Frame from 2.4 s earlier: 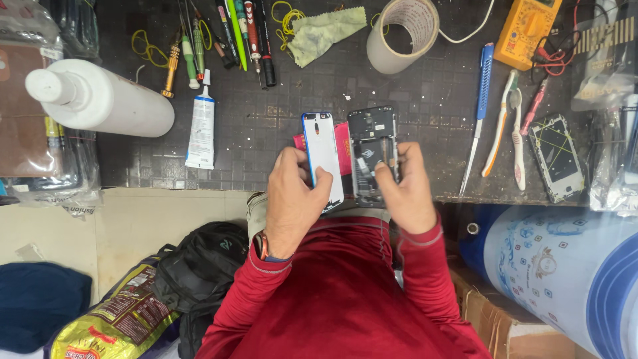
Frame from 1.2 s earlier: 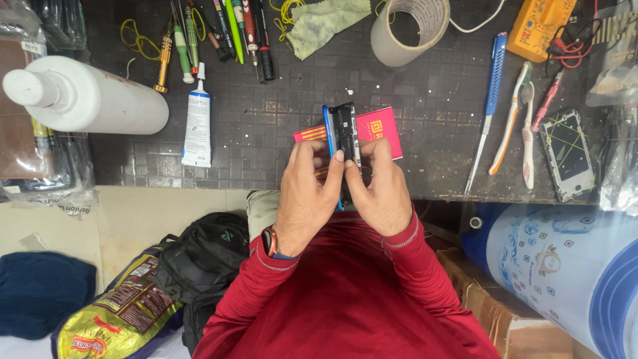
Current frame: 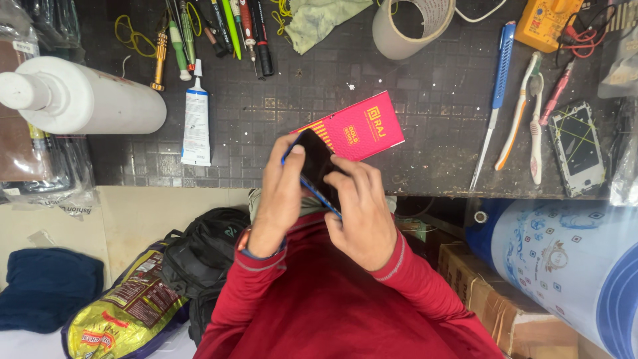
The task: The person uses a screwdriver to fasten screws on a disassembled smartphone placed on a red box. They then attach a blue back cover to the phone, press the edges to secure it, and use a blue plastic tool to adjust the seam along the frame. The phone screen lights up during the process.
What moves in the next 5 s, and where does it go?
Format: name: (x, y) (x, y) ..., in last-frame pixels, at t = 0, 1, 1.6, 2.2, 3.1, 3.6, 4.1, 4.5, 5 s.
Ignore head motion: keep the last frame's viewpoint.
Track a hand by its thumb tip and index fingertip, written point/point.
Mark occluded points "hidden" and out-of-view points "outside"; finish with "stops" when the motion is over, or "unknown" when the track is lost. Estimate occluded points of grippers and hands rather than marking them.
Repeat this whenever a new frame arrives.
black smartphone: (318, 168) (323, 221) (333, 203) (345, 199) (311, 210) (323, 245) (331, 263) (332, 263) (329, 267)
blue phone back cover: (310, 185) (318, 239) (322, 215) (326, 213) (301, 225) (294, 224) (329, 247) (332, 256) (329, 259)
left hand: (295, 148)/(307, 139) (281, 210)/(322, 170) (278, 172)/(327, 151) (281, 171)/(336, 159) (309, 204)/(322, 170) (310, 244)/(334, 195) (314, 248)/(320, 240) (305, 257)/(312, 249) (315, 263)/(314, 253)
right hand: (338, 213)/(331, 176) (342, 255)/(335, 218) (350, 222)/(342, 181) (371, 210)/(353, 185) (324, 246)/(324, 201) (342, 232)/(334, 230) (344, 255)/(350, 251) (345, 263)/(343, 253) (352, 268)/(345, 249)

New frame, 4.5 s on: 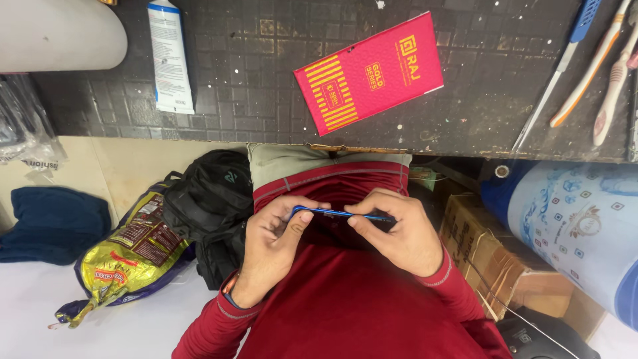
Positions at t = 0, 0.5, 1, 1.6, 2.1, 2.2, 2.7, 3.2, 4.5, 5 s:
black smartphone: (339, 219) (335, 224) (344, 229) (347, 228) (345, 222) (346, 218) (388, 166) (377, 127) (370, 130) (355, 110)
blue phone back cover: (339, 212) (335, 216) (344, 223) (346, 220) (345, 213) (344, 206) (388, 154) (378, 117) (370, 124) (355, 105)
left hand: (309, 212)/(317, 204) (320, 220)/(320, 209) (338, 233)/(340, 218) (330, 231)/(332, 215) (330, 225)/(330, 207) (327, 218)/(326, 200) (361, 175)/(363, 150) (375, 124)/(370, 107) (375, 124)/(370, 112) (319, 107)/(318, 95)
right hand: (352, 221)/(351, 209) (359, 225)/(353, 205) (364, 227)/(362, 217) (382, 222)/(371, 209) (385, 215)/(376, 195) (383, 217)/(377, 198) (445, 168)/(430, 145) (393, 122)/(393, 100) (382, 120)/(394, 114) (378, 113)/(388, 95)

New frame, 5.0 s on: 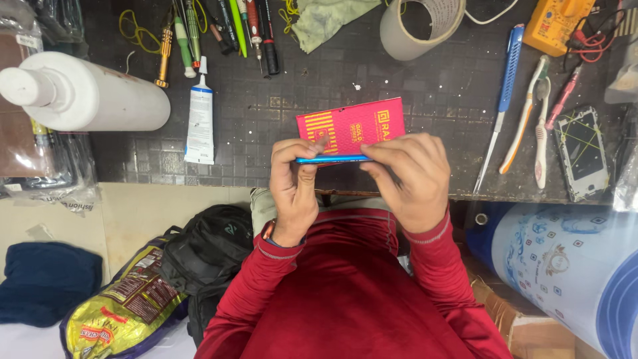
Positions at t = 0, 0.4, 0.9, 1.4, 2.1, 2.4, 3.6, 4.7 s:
black smartphone: (344, 163) (347, 153) (352, 153) (362, 149) (356, 148) (390, 172) (356, 178) (362, 176)
blue phone back cover: (344, 159) (347, 149) (352, 149) (366, 146) (356, 145) (393, 168) (356, 174) (363, 170)
left hand: (314, 160)/(313, 151) (338, 157)/(339, 141) (333, 156)/(340, 143) (370, 153)/(365, 137) (378, 153)/(380, 137) (367, 169)/(370, 154) (290, 161)/(298, 149) (304, 161)/(315, 147)
right hand: (363, 165)/(369, 150) (361, 154)/(365, 145) (372, 155)/(384, 134) (387, 149)/(394, 130) (391, 150)/(399, 132) (405, 174)/(416, 160) (386, 192)/(403, 176) (390, 184)/(404, 175)

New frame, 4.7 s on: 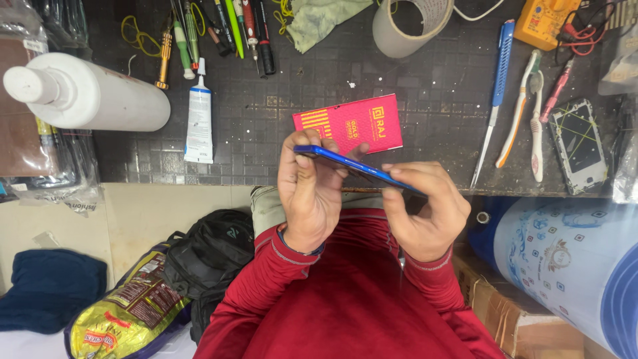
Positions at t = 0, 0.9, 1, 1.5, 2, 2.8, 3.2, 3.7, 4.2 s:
black smartphone: (359, 173) (365, 158) (366, 157) (361, 155) (358, 155) (357, 156) stops
blue phone back cover: (359, 167) (350, 117) (352, 112) (349, 107) (346, 104) (344, 107) (335, 109) stops
left hand: (301, 158)/(311, 145) (319, 145)/(338, 108) (315, 144)/(341, 110) (313, 142)/(349, 123) (314, 138)/(350, 118) (311, 144)/(347, 126) (307, 141)/(341, 121) stops
right hand: (386, 180)/(400, 170) (397, 159)/(407, 142) (400, 158)/(408, 141) (400, 164)/(401, 144) (397, 165)/(401, 143) (396, 169)/(400, 144) (387, 166)/(391, 144) (388, 165)/(392, 142) (392, 169)/(396, 144)

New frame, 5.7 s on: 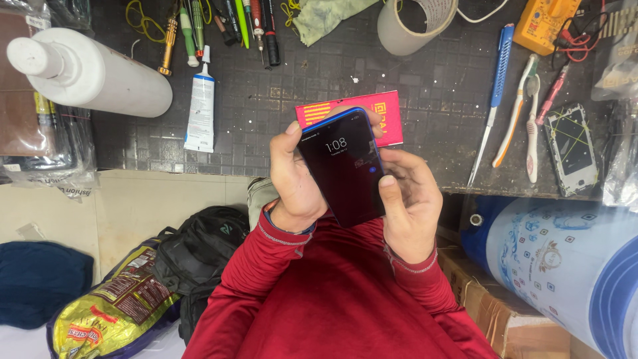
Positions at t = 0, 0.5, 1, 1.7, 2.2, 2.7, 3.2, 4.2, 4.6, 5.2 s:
left hand: (292, 123)/(362, 112) (286, 124)/(356, 116) (289, 125)/(357, 116) (293, 123)/(360, 113) (300, 123)/(368, 118) (301, 123)/(370, 118) (298, 125)/(366, 124) (296, 124)/(365, 121) (294, 126)/(361, 121) (292, 114)/(366, 127)

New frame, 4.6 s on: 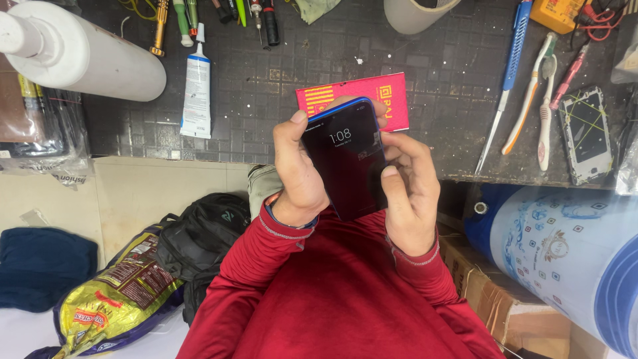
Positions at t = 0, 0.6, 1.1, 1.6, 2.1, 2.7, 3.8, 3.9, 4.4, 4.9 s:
black smartphone: (346, 159) (347, 158) (345, 158) (344, 159) (348, 159) (345, 160) (336, 158) (335, 159) (340, 171) (350, 189)
blue phone back cover: (335, 109) (338, 106) (335, 107) (334, 108) (339, 106) (337, 109) (316, 105) (317, 107) (320, 119) (334, 134)
blue-handled blade tool: (507, 84) (507, 84) (507, 84) (507, 84) (507, 84) (507, 84) (507, 84) (509, 82) (542, 68) (515, 198)
left hand: (295, 111)/(365, 106) (292, 98)/(370, 111) (296, 103)/(375, 113) (295, 105)/(374, 117) (300, 105)/(373, 108) (298, 104)/(370, 111) (330, 129)/(350, 111) (331, 133)/(353, 118) (336, 148)/(363, 130) (348, 164)/(372, 142)
right hand: (387, 170)/(386, 137) (388, 169)/(401, 143) (386, 167)/(397, 143) (386, 169)/(396, 145) (385, 169)/(394, 146) (386, 172)/(395, 148) (494, 101)/(535, 79) (499, 82)/(534, 65) (535, 80)/(551, 71) (490, 190)/(497, 166)

